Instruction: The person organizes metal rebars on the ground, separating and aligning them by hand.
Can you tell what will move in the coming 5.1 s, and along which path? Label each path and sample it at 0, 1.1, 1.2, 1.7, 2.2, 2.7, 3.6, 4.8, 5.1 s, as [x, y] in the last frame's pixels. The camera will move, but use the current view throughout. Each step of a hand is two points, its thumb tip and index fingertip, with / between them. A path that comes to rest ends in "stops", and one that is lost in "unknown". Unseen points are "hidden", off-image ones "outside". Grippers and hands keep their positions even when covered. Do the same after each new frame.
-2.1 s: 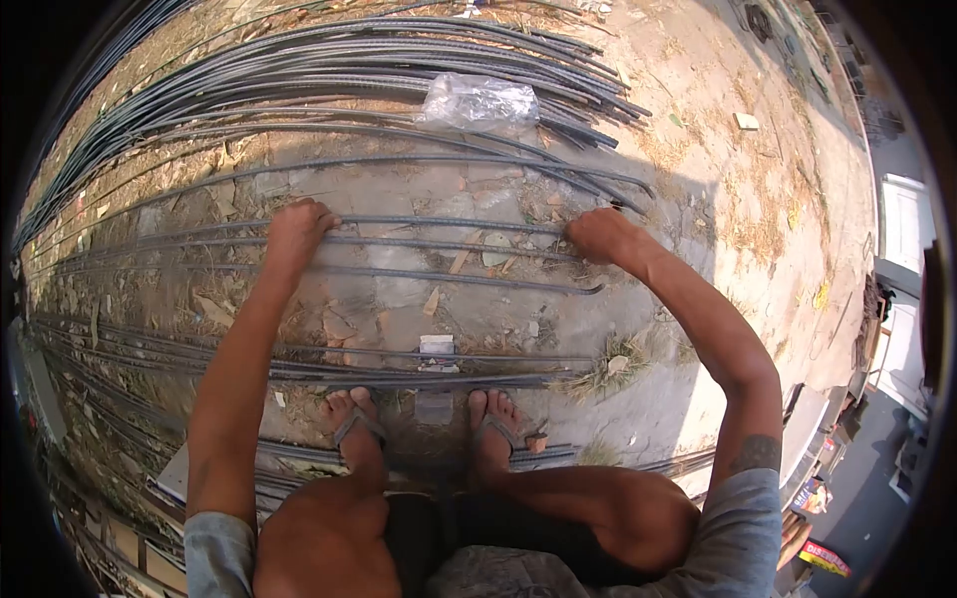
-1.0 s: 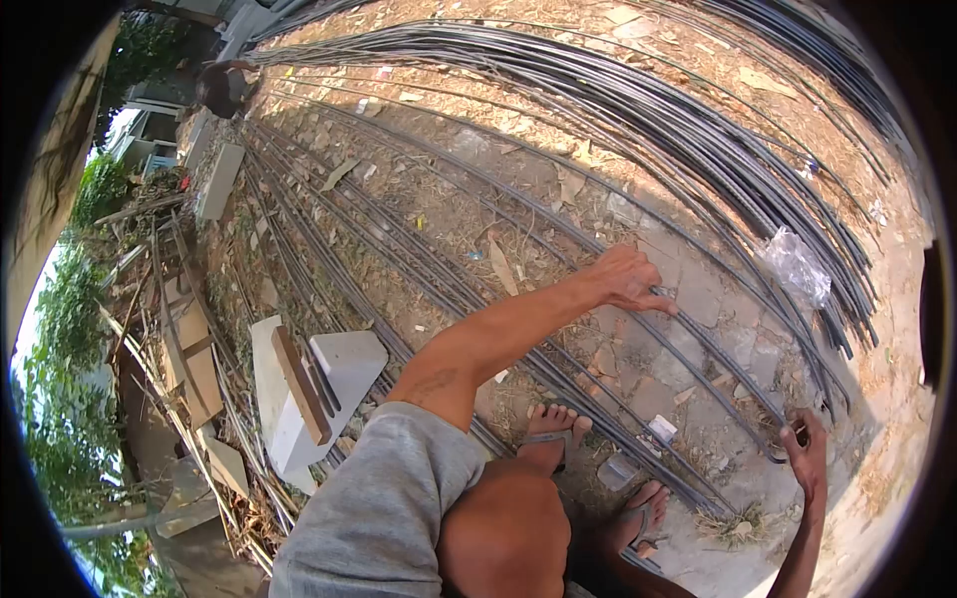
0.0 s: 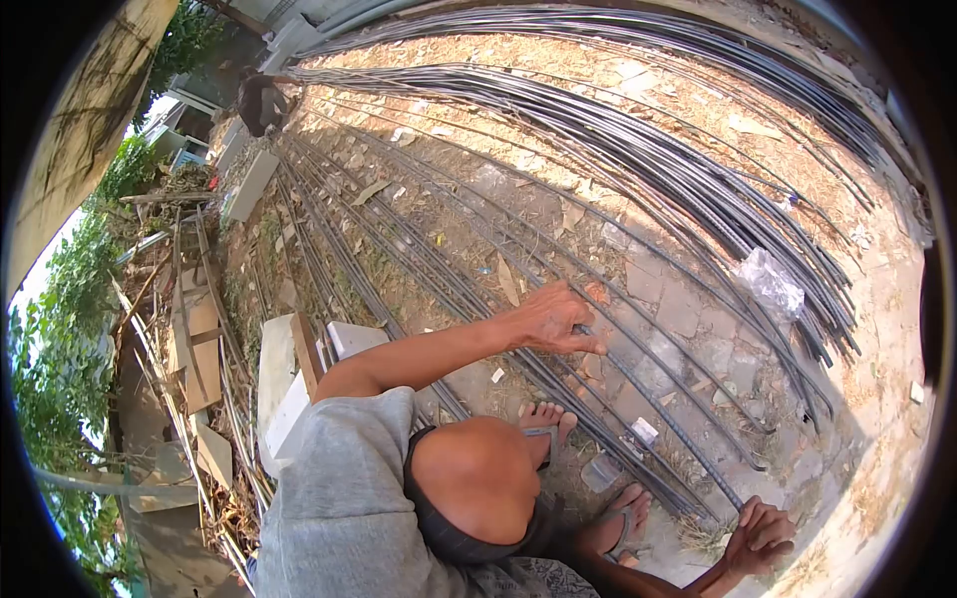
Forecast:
long steel rebar with hooked end: [580, 329] [620, 370] [643, 390] [632, 382] [633, 379] [623, 377] [619, 383] [582, 357] [584, 358]
left hand: [605, 357]/[573, 327] [598, 366]/[567, 341] [604, 365]/[566, 337] [598, 362]/[565, 337] [606, 376]/[590, 355] [598, 375]/[576, 351] [595, 377]/[580, 350] [600, 381]/[574, 354] [601, 382]/[569, 354]
right hand: [795, 545]/[759, 544] [803, 526]/[759, 546] [807, 540]/[762, 543] [801, 539]/[760, 540] [802, 524]/[760, 536] stops

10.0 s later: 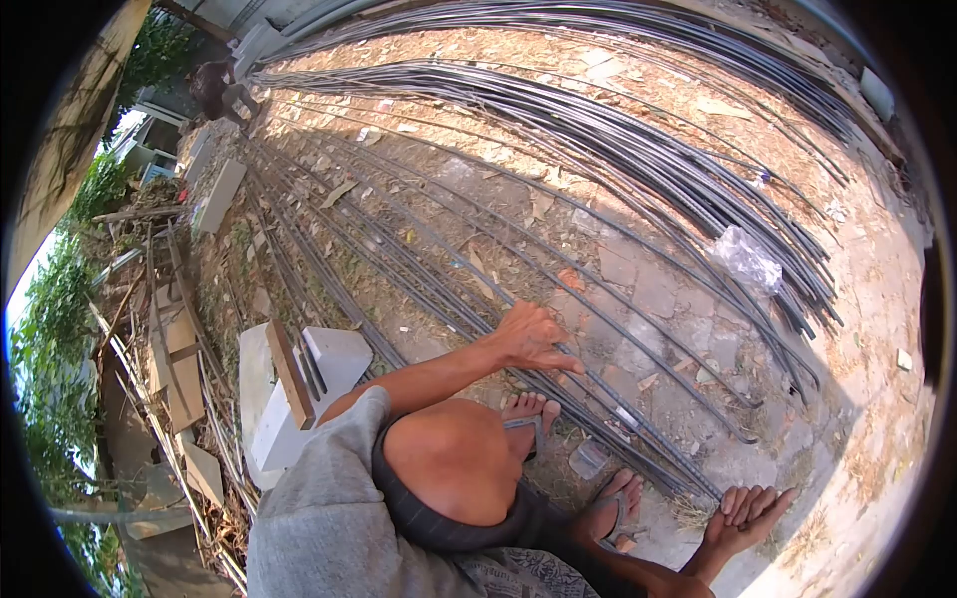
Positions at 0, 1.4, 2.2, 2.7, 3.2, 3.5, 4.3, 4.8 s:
long steel rebar with hooked end: [565, 348] [568, 348] [568, 348] [568, 349] [568, 347] [565, 352] [568, 353] [492, 284]
left hand: [582, 372]/[547, 347] [582, 371]/[542, 344] [582, 371]/[545, 347] [581, 371]/[544, 346] [580, 371]/[544, 345] [578, 372]/[546, 349] [582, 373]/[554, 352] [434, 247]/[451, 257]
right hand: [796, 494]/[759, 521] [795, 489]/[760, 518] [794, 494]/[759, 521] [794, 492]/[759, 521] [796, 494]/[760, 522] [789, 491]/[753, 519] [788, 484]/[754, 511] [788, 475]/[758, 503]

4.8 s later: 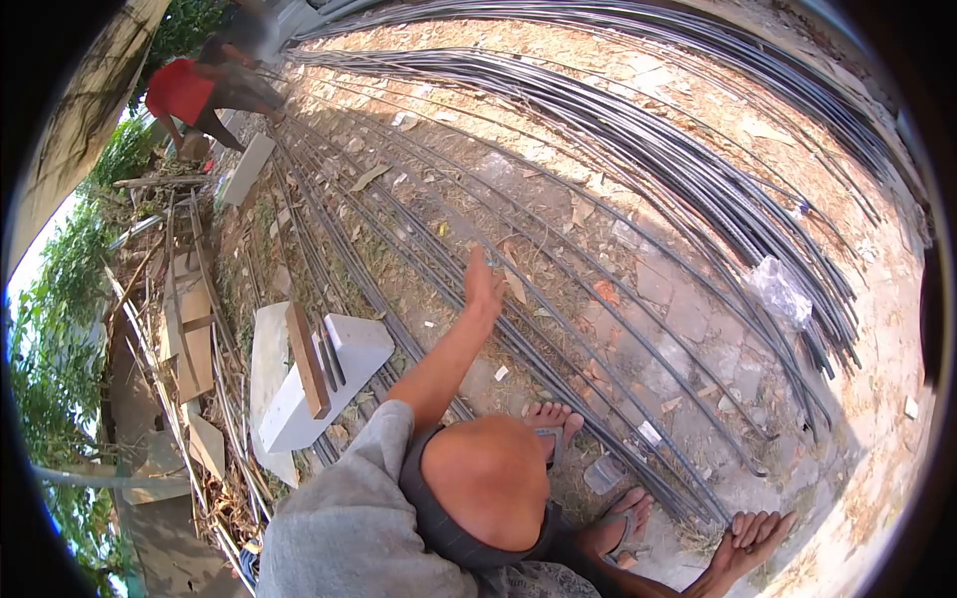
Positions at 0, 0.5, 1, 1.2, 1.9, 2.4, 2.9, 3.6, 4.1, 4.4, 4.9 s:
long steel rebar with hooked end: [531, 292] [509, 303] [508, 294] [497, 298] [636, 221] [675, 253] [574, 186] stops
long steel rebar with hooked end: [567, 244] [567, 244] [567, 244] [567, 244] [567, 244] [567, 244] [567, 244] [569, 247] [592, 285] [580, 299] [580, 326]
left hand: [472, 246]/[487, 256] [471, 252]/[489, 263] [464, 234]/[480, 248] [466, 247]/[476, 260] [571, 177]/[567, 191] [545, 244]/[542, 247] [615, 314]/[610, 309] [590, 284]/[589, 287] [557, 256]/[584, 261] [535, 252]/[555, 266] [533, 247]/[550, 265]
right hand: [795, 515]/[764, 540] [690, 524]/[693, 521] [676, 500]/[679, 523] [658, 508]/[654, 525] [807, 371]/[811, 372] [819, 407]/[824, 401] [769, 439]/[770, 433] [769, 439]/[767, 441] [772, 489]/[775, 485] [792, 531]/[767, 503] [811, 537]/[772, 540]

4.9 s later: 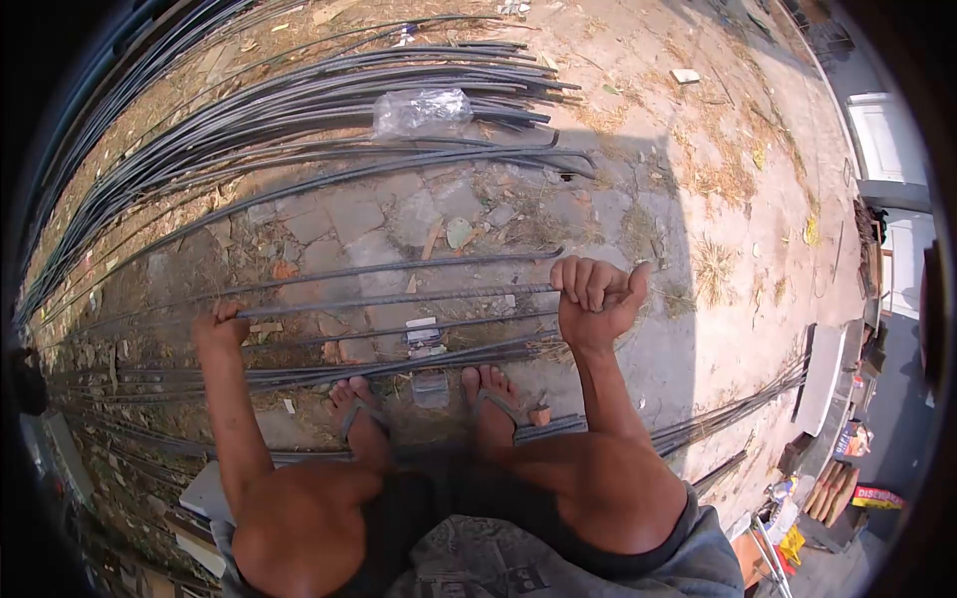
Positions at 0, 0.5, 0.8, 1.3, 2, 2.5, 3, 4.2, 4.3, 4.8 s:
long steel rebar with hooked end: [307, 308] [311, 316] [310, 315] [286, 307] [286, 308] [284, 310] [285, 311] [281, 309] [277, 307] [315, 314]
left hand: [198, 310]/[214, 311] [202, 308]/[219, 310] [198, 314]/[215, 316] [207, 321]/[224, 313] [205, 325]/[223, 319] [205, 328]/[223, 321] [203, 330]/[220, 323] [194, 335]/[212, 331] [189, 334]/[206, 331] [188, 319]/[204, 327]
right hand: [650, 265]/[602, 310] [606, 250]/[583, 300] [617, 274]/[585, 320] [600, 261]/[593, 302] [596, 270]/[591, 313] [596, 273]/[592, 322] [600, 277]/[595, 325] [606, 283]/[602, 333] [619, 274]/[604, 325] [660, 274]/[602, 306]

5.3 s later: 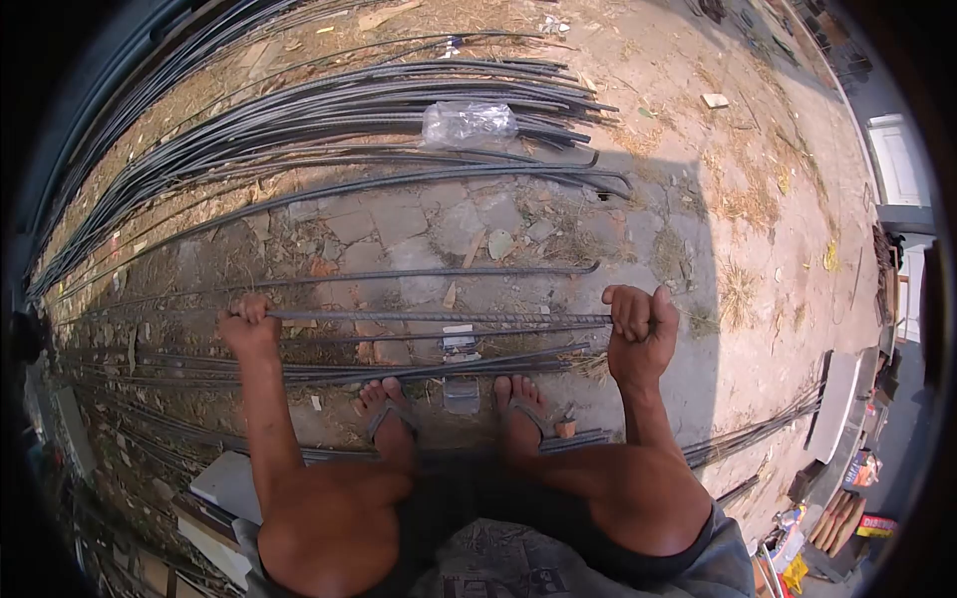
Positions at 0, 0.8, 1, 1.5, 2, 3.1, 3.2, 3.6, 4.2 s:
long steel rebar with hooked end: [336, 315] [318, 317] [315, 318] [315, 319] [263, 324] [282, 313] [254, 327] stops
left hand: [227, 302]/[233, 315] [220, 306]/[233, 311] [223, 300]/[232, 299] [217, 318]/[234, 315] stops

